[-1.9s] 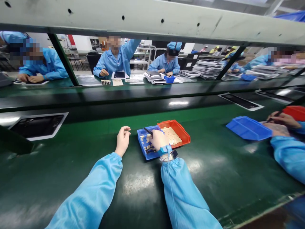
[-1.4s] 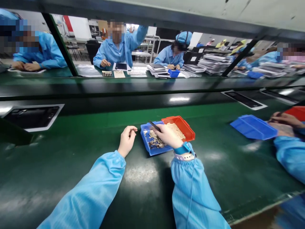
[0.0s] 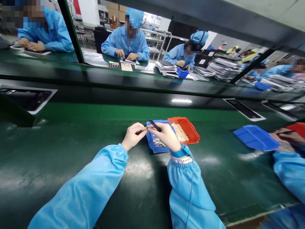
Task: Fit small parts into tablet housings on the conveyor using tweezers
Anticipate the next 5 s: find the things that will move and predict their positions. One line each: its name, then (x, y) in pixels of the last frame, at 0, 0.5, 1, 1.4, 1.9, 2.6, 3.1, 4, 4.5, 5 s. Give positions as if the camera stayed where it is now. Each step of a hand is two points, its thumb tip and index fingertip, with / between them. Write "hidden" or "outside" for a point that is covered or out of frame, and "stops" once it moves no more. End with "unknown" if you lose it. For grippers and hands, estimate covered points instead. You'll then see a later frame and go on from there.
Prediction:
black tweezers: (155, 126) (184, 122) (171, 122) (154, 126) (149, 128) (145, 131) (243, 129) (156, 152) (129, 154) (131, 154)
small flex cable part with thin wire: (147, 128) (149, 130) (148, 130) (145, 128) (146, 133) (143, 134) (211, 118) (112, 151) stops
left hand: (147, 130)/(148, 132) (146, 131)/(148, 134) (144, 128)/(143, 134) (143, 128)/(143, 128) (145, 134)/(146, 132) (139, 132)/(138, 131) (183, 126)/(183, 129) (106, 146)/(107, 153) (106, 150)/(105, 153) (106, 150)/(107, 154)
right hand: (149, 128)/(147, 129) (181, 126)/(181, 127) (167, 125)/(164, 124) (150, 130)/(147, 129) (147, 134)/(148, 136) (149, 135)/(148, 133) (221, 122)/(232, 114) (147, 144)/(136, 143) (122, 153)/(122, 147) (126, 153)/(123, 149)

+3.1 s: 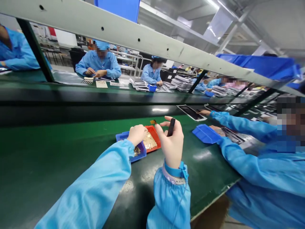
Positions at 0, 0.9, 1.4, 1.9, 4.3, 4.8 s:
black tweezers: (171, 127) (107, 157) (95, 168) (97, 168) hidden hidden
small flex cable part with thin wire: (153, 122) (70, 168) (75, 167) (76, 170) hidden hidden
left hand: (146, 131)/(146, 134) (63, 164)/(65, 171) (69, 169)/(68, 173) (69, 170)/(69, 173) unknown
right hand: (158, 124)/(165, 117) (98, 152)/(92, 154) (88, 168)/(89, 162) (92, 167)/(90, 164) unknown

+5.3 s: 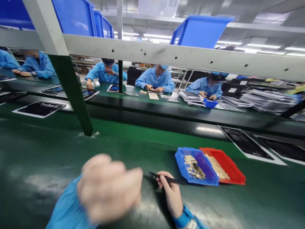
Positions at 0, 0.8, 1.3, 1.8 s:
black tweezers: (167, 179) (163, 171) (148, 166) (145, 166)
small flex cable part with thin wire: (152, 174) (147, 167) (135, 164) (134, 167)
right hand: (160, 174)/(158, 173) (157, 165)/(153, 165) (143, 163)/(140, 164) (142, 162)/(142, 165)

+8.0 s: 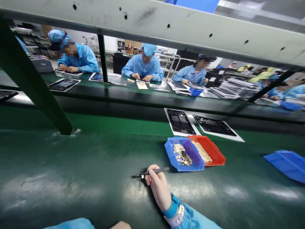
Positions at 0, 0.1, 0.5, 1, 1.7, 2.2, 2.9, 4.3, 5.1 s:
black tweezers: (152, 172) (152, 172) (153, 172) (174, 187) (193, 197) (198, 199) outside (119, 181) (119, 184)
black tablet housing on white foam sheet: (180, 122) (180, 122) (180, 122) (180, 122) (180, 122) (171, 122) (119, 201) (119, 222) (119, 222)
small flex cable part with thin wire: (142, 176) (142, 176) (142, 176) (151, 186) (174, 197) (178, 198) (195, 215) (103, 183) (99, 190)
right hand: (150, 166)/(149, 172) (150, 166)/(149, 172) (150, 167)/(149, 172) (167, 180)/(164, 182) (187, 197)/(187, 197) (191, 198)/(191, 199) outside/(220, 225) (110, 177)/(110, 179) (107, 183)/(108, 189)

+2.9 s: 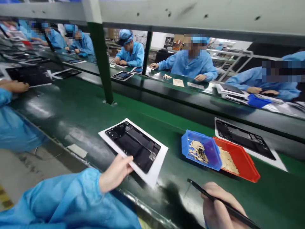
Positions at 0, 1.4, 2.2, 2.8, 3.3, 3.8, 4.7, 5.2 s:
black tweezers: (222, 204) (136, 139) (135, 142) (134, 142) (133, 143) (137, 143) (139, 143) (123, 148)
black tablet housing on white foam sheet: (133, 146) (128, 164) stops
small flex cable part with thin wire: (189, 182) (126, 140) (122, 144) (122, 144) stops
left hand: (134, 156)/(133, 151) (116, 138)/(115, 139) (115, 137)/(113, 139) (116, 138)/(114, 139) (116, 141)/(120, 141) (115, 138)/(120, 140) (115, 142)/(124, 142) (115, 141)/(121, 138)
right hand: (216, 199)/(209, 192) (130, 135)/(130, 136) (127, 139)/(127, 142) (126, 139)/(126, 142) (126, 140)/(125, 142) (128, 140)/(128, 143) (131, 139)/(131, 142) (123, 144)/(123, 144)

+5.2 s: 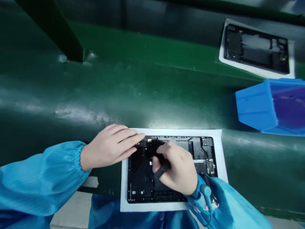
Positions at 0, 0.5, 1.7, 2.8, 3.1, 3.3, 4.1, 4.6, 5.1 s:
black tweezers: (162, 169) (158, 147) (203, 196) hidden hidden hidden outside (296, 148) outside
black tablet housing on white foam sheet: (171, 169) (171, 169) (170, 172) (133, 27) (132, 29) (123, 30) stops
small flex cable part with tan backing: hidden hidden hidden hidden hidden hidden outside (266, 129) (267, 136)
left hand: (134, 147)/(143, 137) (135, 155)/(141, 142) (133, 159)/(143, 143) outside (160, 27)/(166, 19) (169, 122)/(179, 118) (226, 129)/(235, 124) (265, 132)/(259, 132) (261, 135)/(259, 137)
right hand: (155, 155)/(155, 155) (158, 140)/(157, 143) (184, 161)/(179, 159) unknown

